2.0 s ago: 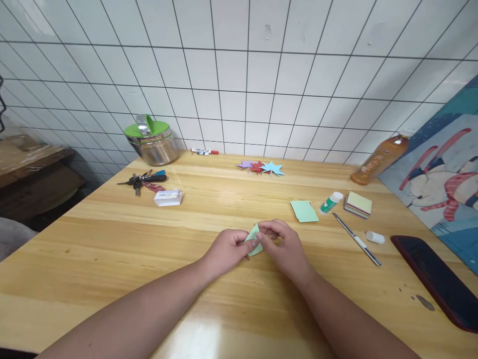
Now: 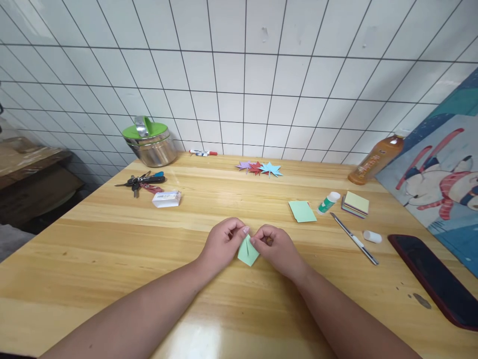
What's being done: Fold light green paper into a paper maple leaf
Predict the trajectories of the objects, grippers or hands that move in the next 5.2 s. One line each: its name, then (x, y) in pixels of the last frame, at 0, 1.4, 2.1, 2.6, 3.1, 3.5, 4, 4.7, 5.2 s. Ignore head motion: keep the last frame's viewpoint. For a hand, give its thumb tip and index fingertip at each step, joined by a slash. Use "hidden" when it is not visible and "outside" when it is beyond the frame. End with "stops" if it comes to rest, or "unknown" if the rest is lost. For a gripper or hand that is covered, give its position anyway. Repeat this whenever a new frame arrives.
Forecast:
folded light green paper: (248, 251) (242, 227) (249, 231) (256, 242) (255, 242) (253, 239) (255, 249) (251, 248) (250, 240)
left hand: (248, 228)/(246, 236) (247, 225)/(243, 234) (251, 229)/(248, 243) (257, 241)/(244, 255) (258, 243)/(254, 251) (258, 242)/(256, 248) unknown
right hand: (252, 239)/(254, 246) (260, 241)/(247, 235) (259, 236)/(254, 223) (255, 228)/(259, 238) (254, 229)/(258, 238) (253, 230)/(258, 240) (257, 230)/(261, 239) (254, 229)/(255, 235) (268, 212)/(264, 218)

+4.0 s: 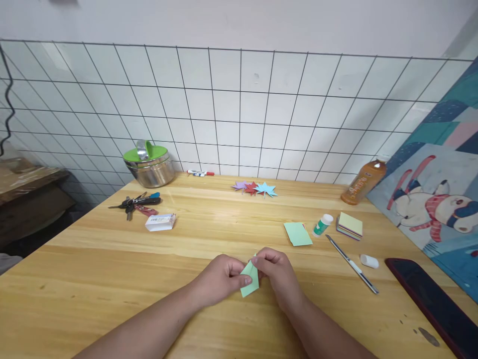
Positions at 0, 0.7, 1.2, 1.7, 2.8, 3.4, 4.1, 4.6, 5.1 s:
folded light green paper: (250, 278) (246, 277) (246, 267) (245, 265) (241, 263) (227, 243) (245, 240) (236, 248) (238, 246)
right hand: (252, 256)/(256, 266) (250, 255)/(251, 262) (264, 236)/(261, 242) (265, 233)/(262, 244) (264, 233)/(262, 246) (247, 258)/(235, 237) (252, 246)/(244, 245) (247, 256)/(237, 251) (246, 254)/(240, 253)

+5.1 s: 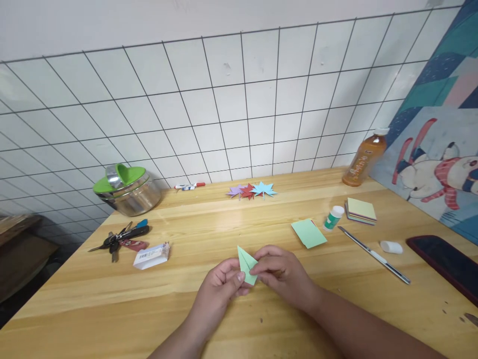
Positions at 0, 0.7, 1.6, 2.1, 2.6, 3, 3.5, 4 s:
folded light green paper: (247, 266) (249, 265) (247, 264) (248, 261) (254, 261) (251, 266) (253, 274) (255, 284)
left hand: (245, 272)/(249, 265) (252, 274)/(254, 273) (252, 272)/(257, 275) (251, 272)/(254, 279) (243, 267)/(252, 279) (256, 279)/(258, 282) (256, 285)/(254, 297) (257, 293)/(256, 303)
right hand: (258, 274)/(251, 276) (255, 274)/(254, 261) (253, 267)/(261, 273) (251, 275)/(254, 277) (255, 268)/(267, 274) (254, 276)/(263, 282) (251, 285)/(255, 283) (253, 280)/(255, 280)

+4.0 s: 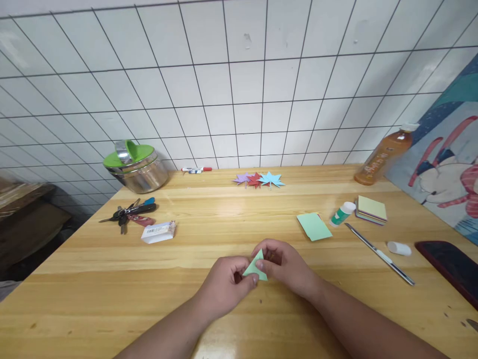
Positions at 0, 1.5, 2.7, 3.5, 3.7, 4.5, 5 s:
folded light green paper: (256, 267) (254, 262) (250, 251) (250, 252) (251, 251) (251, 251) (251, 246)
left hand: (258, 276)/(255, 285) (255, 271)/(251, 280) (253, 259)/(255, 271) (249, 252)/(252, 272) (249, 254)/(253, 272) (253, 264)/(259, 261) (251, 257)/(253, 249)
right hand: (256, 263)/(257, 264) (264, 245)/(259, 255) (260, 263)/(254, 246) (265, 265)/(257, 268) (258, 267)/(260, 263) (261, 259)/(251, 249) (263, 251)/(253, 258)

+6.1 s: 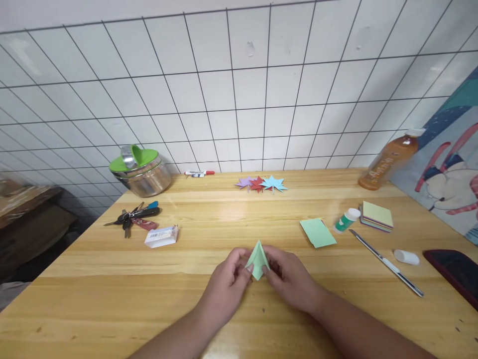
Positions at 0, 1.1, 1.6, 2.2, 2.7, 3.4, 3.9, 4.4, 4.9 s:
folded light green paper: (258, 260) (251, 257) (254, 255) (250, 256) (252, 257) (254, 259) (254, 264) (261, 282) (252, 263)
left hand: (253, 265)/(257, 259) (251, 259)/(253, 262) (256, 266)/(259, 265) (253, 263)/(254, 266) (244, 255)/(256, 268) (254, 262)/(257, 271) (256, 267)/(258, 276) (263, 281)/(261, 292) (255, 264)/(252, 278)
right hand: (263, 267)/(252, 261) (272, 273)/(248, 269) (265, 261)/(263, 263) (269, 253)/(259, 259) (261, 262)/(264, 269) (260, 265)/(263, 273) (259, 276)/(261, 284) (263, 266)/(268, 277) (261, 263)/(263, 274)

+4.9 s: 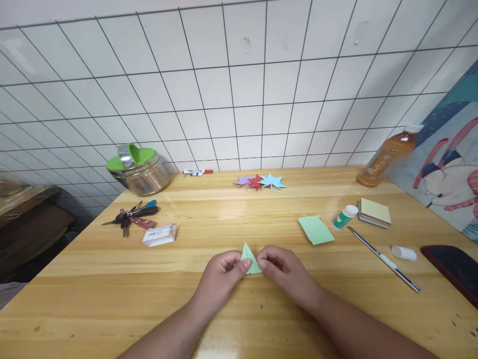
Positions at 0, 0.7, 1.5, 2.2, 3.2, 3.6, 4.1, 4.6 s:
folded light green paper: (250, 260) (249, 272) (247, 260) (255, 270) (255, 277) (255, 281) (258, 280) (260, 278)
left hand: (253, 261)/(250, 275) (251, 260)/(250, 270) (246, 252)/(247, 254) (256, 269)/(249, 278) (251, 262)/(253, 275) (252, 261)/(252, 279) (256, 266)/(254, 282) (254, 267)/(254, 283)
right hand: (259, 261)/(261, 271) (258, 262)/(264, 271) (259, 260)/(261, 266) (257, 265)/(255, 260) (260, 266)/(252, 270) (262, 270)/(250, 275) (258, 264)/(255, 270) (259, 263)/(261, 275)

